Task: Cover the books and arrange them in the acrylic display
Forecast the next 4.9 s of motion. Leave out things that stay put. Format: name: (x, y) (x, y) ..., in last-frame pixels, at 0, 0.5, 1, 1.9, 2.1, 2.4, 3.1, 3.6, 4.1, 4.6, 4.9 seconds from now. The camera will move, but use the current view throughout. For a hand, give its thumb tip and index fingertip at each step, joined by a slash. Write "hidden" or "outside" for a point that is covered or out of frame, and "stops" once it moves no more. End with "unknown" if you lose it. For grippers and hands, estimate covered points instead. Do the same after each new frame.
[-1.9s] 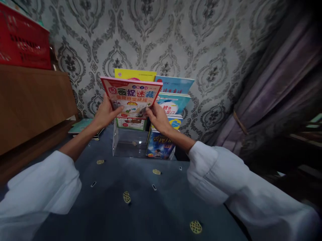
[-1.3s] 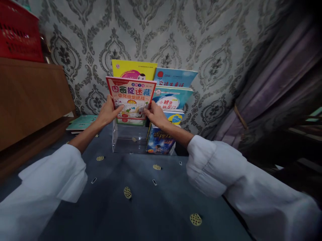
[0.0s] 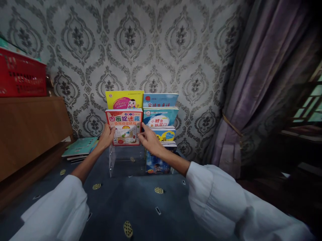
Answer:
teal and white Journey to the West book: (81, 147) (81, 147) (81, 147) (81, 146) (81, 146) (79, 152) (80, 184) (83, 193) (85, 207) (97, 232) (118, 231)
left hand: (114, 127)/(111, 128) (114, 128)/(111, 129) (111, 132)/(110, 126) (85, 153)/(89, 148) (84, 153)/(87, 151) (82, 162)/(85, 157) (86, 200)/(87, 200) (90, 172)/(90, 168) (90, 182)/(92, 175) (103, 197)/(104, 185) (122, 198)/(122, 186)
right hand: (139, 134)/(136, 123) (139, 136)/(136, 124) (138, 140)/(136, 128) (137, 202)/(132, 207) (137, 203)/(133, 208) (137, 203)/(133, 208) (137, 205)/(132, 208) (136, 206)/(132, 209) (139, 207)/(132, 208) (141, 207)/(133, 207) (145, 202)/(138, 196)

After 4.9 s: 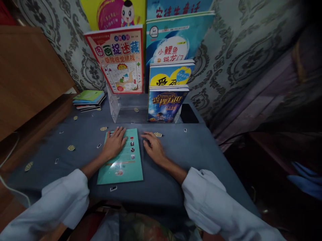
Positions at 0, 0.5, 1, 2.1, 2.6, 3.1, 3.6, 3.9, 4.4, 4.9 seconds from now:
teal and white Journey to the West book: (121, 155) (138, 152) (138, 153) (141, 151) (141, 151) (142, 149) (139, 149) (137, 153) (136, 152) (136, 150)
left hand: (126, 137)/(126, 130) (143, 135)/(144, 127) (133, 141)/(130, 130) (156, 142)/(157, 130) (156, 143)/(159, 132) (157, 169)/(165, 153) (158, 188)/(168, 169) (137, 130)/(143, 127) (129, 119)/(138, 121) (134, 125)/(140, 126)
right hand: (144, 141)/(139, 136) (148, 138)/(143, 133) (148, 139)/(146, 132) (163, 136)/(157, 126) (161, 137)/(156, 127) (161, 137)/(155, 127) (160, 138)/(154, 131) (151, 142)/(147, 134) (118, 158)/(115, 148) (117, 182)/(111, 166)

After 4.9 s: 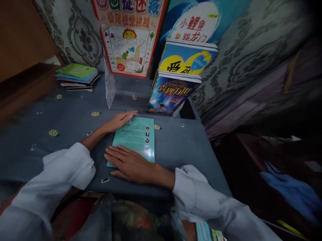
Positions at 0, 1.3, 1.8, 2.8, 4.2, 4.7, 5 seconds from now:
teal and white Journey to the West book: (134, 141) (134, 142) (134, 152) (147, 131) (143, 144) stops
left hand: (134, 114)/(138, 115) (137, 125)/(139, 119) (137, 131)/(139, 125) (110, 122)/(131, 117) (151, 130)/(152, 121) (161, 132)/(163, 122) (164, 160)/(168, 146)
right hand: (111, 173)/(104, 157) (142, 150)/(142, 132) (142, 203)/(141, 161) (176, 133)/(164, 124) (166, 130)/(167, 118) stops

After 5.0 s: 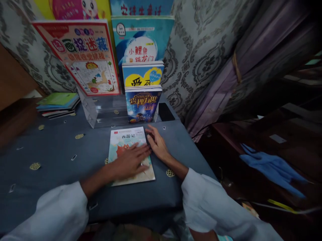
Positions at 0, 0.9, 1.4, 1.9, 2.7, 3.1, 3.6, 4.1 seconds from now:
teal and white Journey to the West book: (130, 154) (128, 152) (129, 145) (129, 144) (127, 146) (115, 157) (112, 156) (112, 156)
left hand: (149, 167)/(153, 152) (145, 176)/(157, 171) (145, 171)/(153, 160) (113, 133)/(119, 128) (114, 135)/(119, 129) (122, 138)/(123, 132) (126, 143)/(126, 134) (126, 143)/(127, 135)
right hand: (148, 136)/(147, 126) (144, 140)/(139, 135) (145, 140)/(138, 136) (126, 139)/(122, 135) (139, 163)/(137, 150) (119, 199)/(114, 186) (142, 145)/(136, 144) (146, 143)/(140, 141)

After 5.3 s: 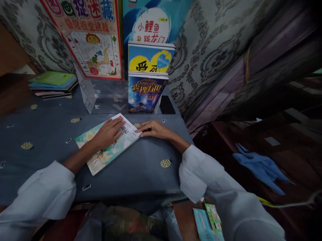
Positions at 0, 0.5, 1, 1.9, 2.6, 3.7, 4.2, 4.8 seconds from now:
teal and white Journey to the West book: (109, 143) (109, 143) (117, 140) (116, 141) (117, 142) (117, 142) (118, 146) (110, 132)
left hand: (124, 130)/(125, 123) (119, 128)/(122, 122) (118, 123)/(114, 122) (116, 122)/(114, 121) (114, 123)/(113, 121) (107, 118)/(106, 116) (113, 123)/(110, 128) (80, 94)/(98, 104)
right hand: (139, 136)/(134, 133) (141, 131)/(134, 130) (134, 133)/(129, 129) (128, 164)/(122, 162) (126, 140)/(124, 130) (122, 167)/(126, 138) (124, 162)/(130, 137) (132, 115)/(135, 102)

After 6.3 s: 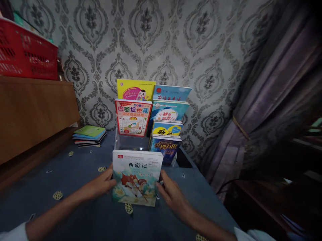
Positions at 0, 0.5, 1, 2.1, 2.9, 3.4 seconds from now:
teal and white Journey to the West book: (136, 179) (130, 116) (131, 110) (134, 112) (134, 112) (135, 115)
left hand: (117, 183)/(124, 173) (114, 122)/(117, 108) (121, 116)/(118, 104) (127, 119)/(120, 110) (124, 118)/(119, 110) (121, 114)/(120, 104)
right hand: (155, 183)/(149, 176) (150, 125)/(149, 124) (150, 116)/(150, 114) unknown

